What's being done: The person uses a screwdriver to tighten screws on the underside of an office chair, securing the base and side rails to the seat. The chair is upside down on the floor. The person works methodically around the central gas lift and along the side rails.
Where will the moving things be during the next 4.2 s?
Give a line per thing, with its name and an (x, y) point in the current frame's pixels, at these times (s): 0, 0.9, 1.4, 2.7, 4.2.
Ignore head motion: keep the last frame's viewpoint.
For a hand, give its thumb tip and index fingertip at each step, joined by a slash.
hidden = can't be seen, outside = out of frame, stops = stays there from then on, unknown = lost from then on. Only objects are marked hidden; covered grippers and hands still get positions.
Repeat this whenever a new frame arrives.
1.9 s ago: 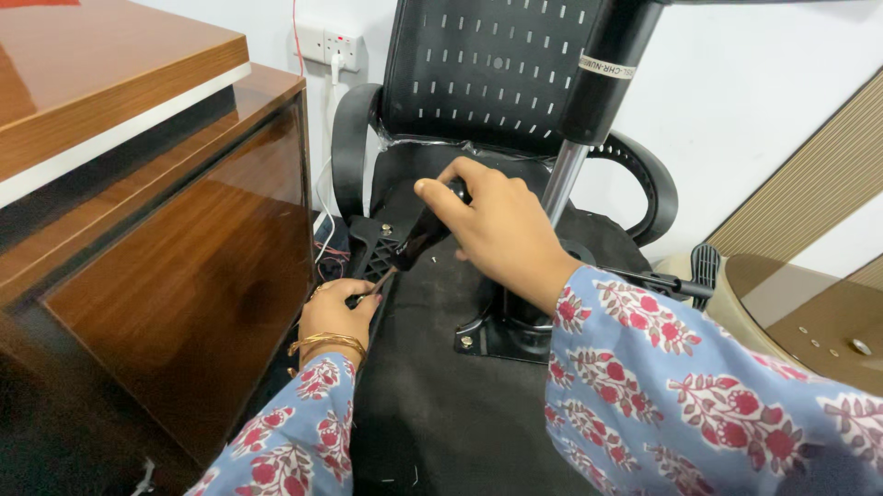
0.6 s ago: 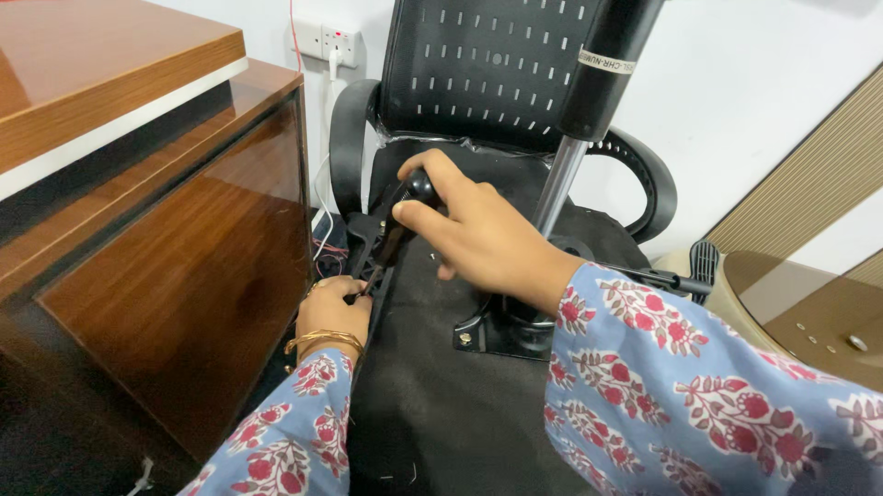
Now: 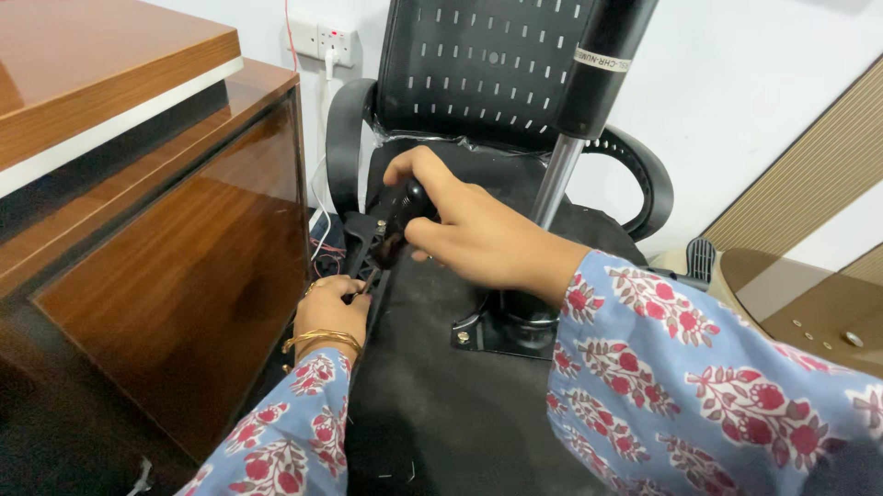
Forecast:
black-handled screwdriver: (393, 238) (453, 257) (475, 289) (464, 321) (462, 253)
left hand: (366, 295)/(361, 288) (363, 295)/(362, 282) (348, 259)/(349, 251) (345, 262)/(340, 249) (369, 296)/(359, 260)
right hand: (413, 231)/(397, 184) (473, 242)/(493, 235) (527, 278)/(529, 279) (528, 315)/(519, 336) (490, 235)/(506, 247)

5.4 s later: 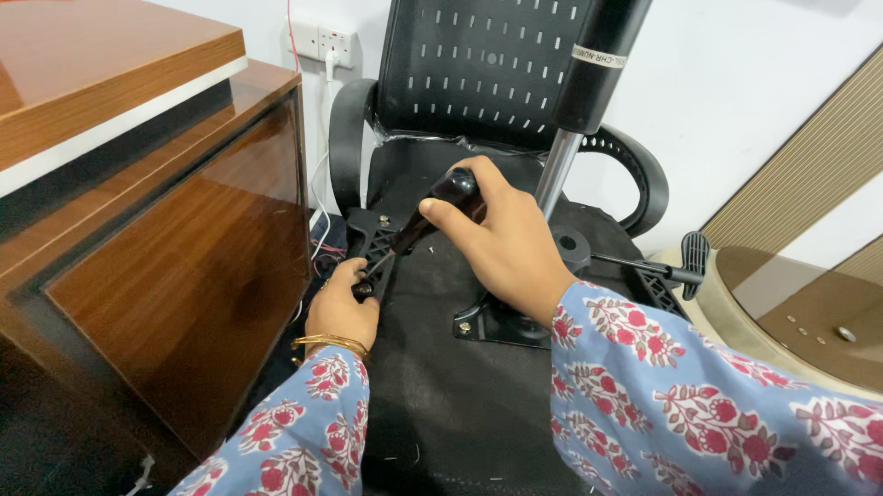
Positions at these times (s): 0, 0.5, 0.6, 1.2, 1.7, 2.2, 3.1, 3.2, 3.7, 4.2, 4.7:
black-handled screwdriver: (421, 225) (409, 227) (405, 229) (406, 230) (401, 225) (402, 231) (412, 239) (415, 240) (397, 235) (396, 234) (415, 243)
left hand: (373, 300)/(360, 261) (372, 301)/(361, 263) (374, 301)/(361, 263) (380, 294)/(368, 272) (378, 279)/(371, 274) (378, 279)/(368, 270) (378, 278)/(371, 273) (379, 278)/(372, 274) (378, 278)/(365, 271) (379, 276)/(368, 274) (363, 295)/(362, 268)
right hand: (427, 205)/(451, 185) (411, 205)/(434, 184) (409, 209)/(432, 185) (394, 209)/(434, 193) (375, 236)/(385, 170) (417, 216)/(405, 172) (409, 209)/(437, 203) (417, 210)/(452, 205) (423, 223)/(406, 186) (395, 204)/(395, 157) (428, 203)/(445, 209)

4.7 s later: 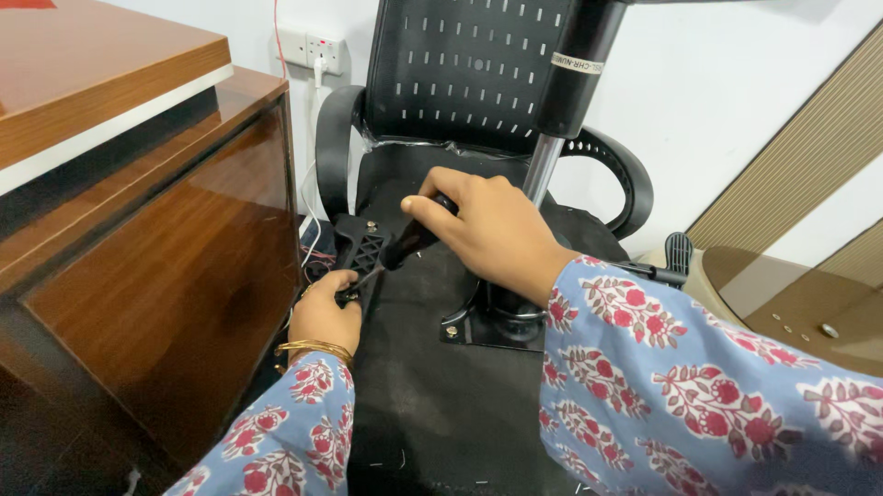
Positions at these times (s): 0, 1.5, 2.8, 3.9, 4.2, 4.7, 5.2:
black-handled screwdriver: (403, 245) (394, 239) (388, 240) (380, 235) (391, 235) (388, 224) (386, 235)
left hand: (353, 300)/(351, 273) (362, 305)/(351, 276) (374, 278)/(359, 281) (369, 278)/(357, 278) (367, 278)/(357, 280) (361, 303)/(350, 274) (360, 305)/(352, 278)
right hand: (414, 205)/(431, 211) (412, 221)/(425, 193) (380, 214)/(378, 170) (393, 206)/(400, 183) (398, 201)/(396, 158) (393, 230)/(407, 196) (400, 226)/(408, 187)

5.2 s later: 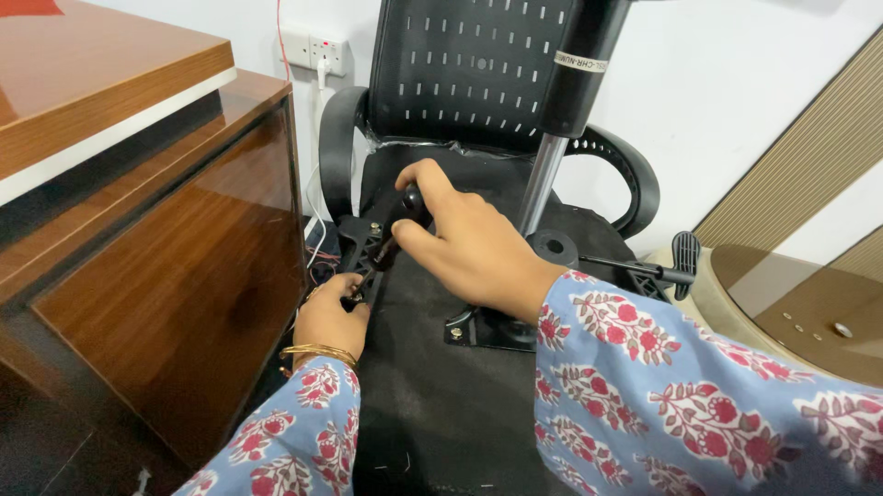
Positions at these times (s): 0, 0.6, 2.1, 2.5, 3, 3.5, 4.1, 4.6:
black-handled screwdriver: (389, 237) (389, 239) (403, 255) (402, 250) (410, 270) (410, 249) (414, 262) (416, 285)
left hand: (364, 306)/(356, 279) (365, 305)/(357, 280) (370, 284)/(366, 278) stops
right hand: (403, 228)/(411, 188) (403, 235)/(417, 199) (403, 242)/(446, 215) (418, 251)/(433, 223) (418, 272)/(432, 248) (430, 256)/(426, 207) (411, 274)/(430, 209) (432, 298)/(437, 242)

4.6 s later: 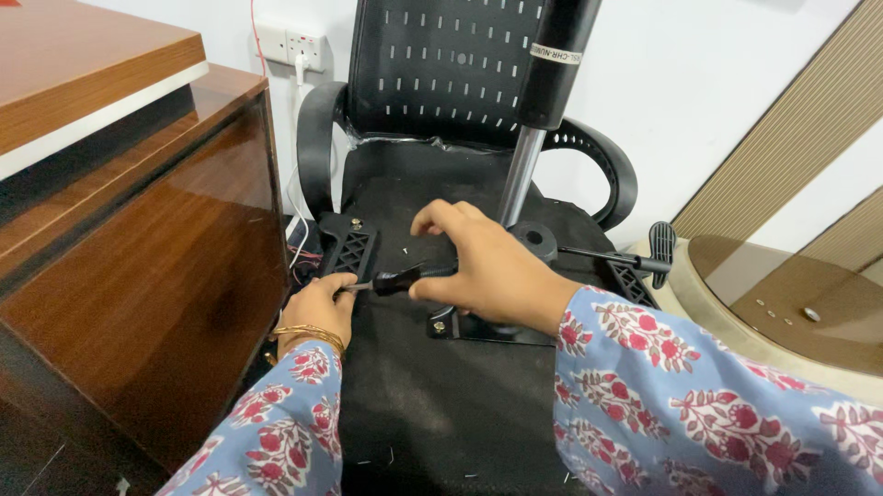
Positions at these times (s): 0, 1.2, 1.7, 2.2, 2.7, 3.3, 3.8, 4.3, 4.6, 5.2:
black-handled screwdriver: (400, 281) (394, 273) (397, 269) (400, 278) (413, 298) (405, 289) (423, 307) (429, 318) (428, 321) (432, 326)
left hand: (352, 287)/(350, 277) (351, 285)/(350, 275) (338, 293)/(343, 269) (341, 312)/(337, 277) (351, 308)/(344, 295) (353, 303)/(346, 292) (353, 307)/(341, 287) (333, 298)/(341, 283) (320, 294)/(330, 281) (301, 323)/(320, 278)
right hand: (417, 294)/(421, 238) (418, 289)/(429, 243) (420, 288)/(430, 246) (418, 283)/(432, 247) (427, 304)/(466, 276) (416, 307)/(439, 267) (438, 326)/(460, 283) (471, 307)/(472, 320) (483, 310)/(483, 328) (483, 311)/(484, 331)

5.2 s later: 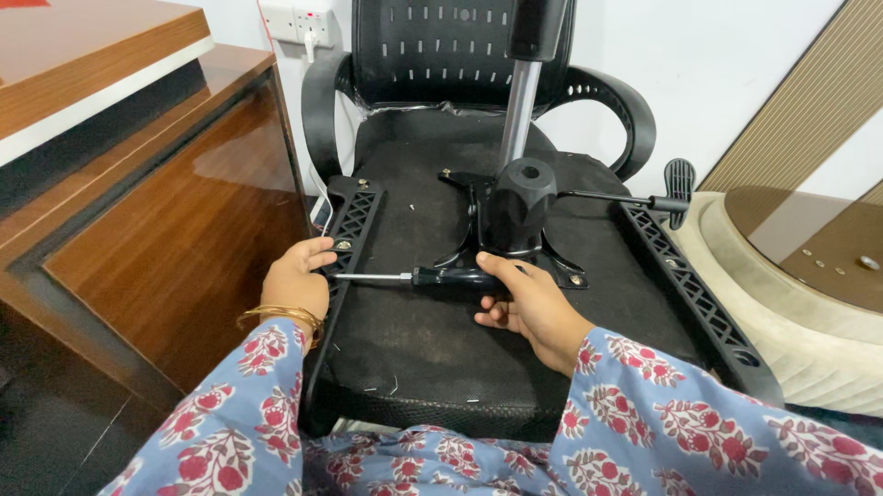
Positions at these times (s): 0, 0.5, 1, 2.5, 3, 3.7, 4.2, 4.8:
black-handled screwdriver: (432, 277) (427, 251) (404, 229) (399, 252) (400, 253) (505, 235) (597, 231) (531, 244)
left hand: (313, 283)/(329, 241) (321, 278)/(335, 245) (335, 274)/(339, 252) (351, 269)/(349, 257) (348, 271)/(349, 256) (424, 275)/(417, 257) (442, 282)/(437, 245) (434, 290)/(432, 258)
right hand: (482, 259)/(486, 280) (458, 238)/(469, 232) (426, 236)/(440, 200) (413, 274)/(423, 214) (400, 277)/(421, 239) (514, 199)/(534, 212) (621, 196)/(636, 209) (546, 227)/(564, 223)

